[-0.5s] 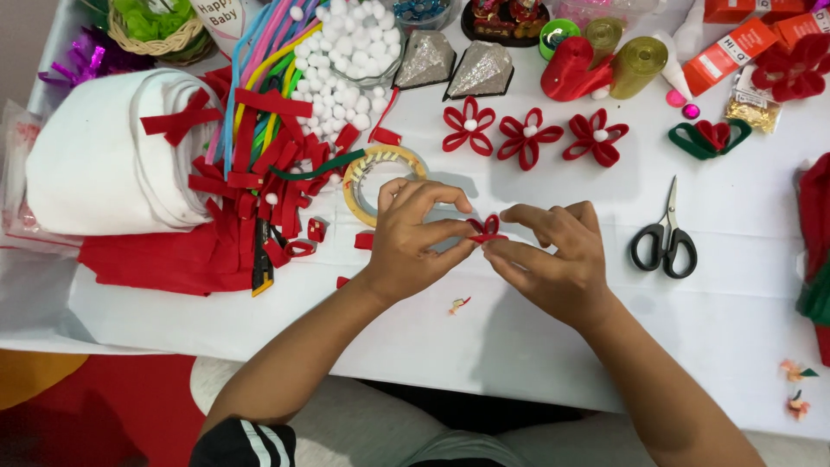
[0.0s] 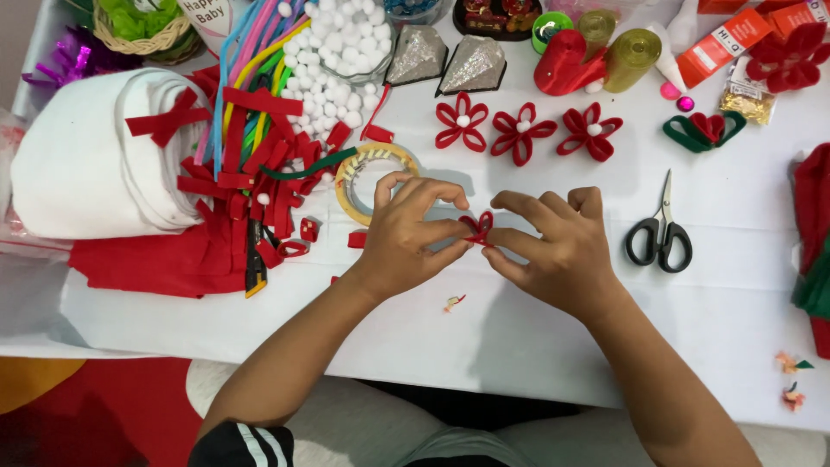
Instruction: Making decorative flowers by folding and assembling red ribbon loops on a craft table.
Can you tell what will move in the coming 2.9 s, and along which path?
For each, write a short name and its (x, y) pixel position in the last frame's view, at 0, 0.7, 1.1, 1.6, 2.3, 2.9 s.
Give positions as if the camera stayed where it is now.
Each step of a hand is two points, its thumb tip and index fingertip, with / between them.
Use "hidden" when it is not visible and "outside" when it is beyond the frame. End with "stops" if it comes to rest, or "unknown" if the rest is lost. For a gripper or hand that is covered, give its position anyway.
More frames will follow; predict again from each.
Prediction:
red ribbon petal loop: (482, 241) (497, 241) (494, 236) stops
left hand: (471, 232)/(467, 234) (470, 243)/(471, 232) (472, 239)/(473, 232) (467, 233)/(465, 230) (471, 237)/(469, 233) (308, 200)/(316, 196)
right hand: (485, 228)/(491, 235) (507, 234)/(511, 243) (510, 218)/(516, 236) (506, 225)/(511, 220) (504, 223)/(507, 222) (509, 215)/(507, 211)

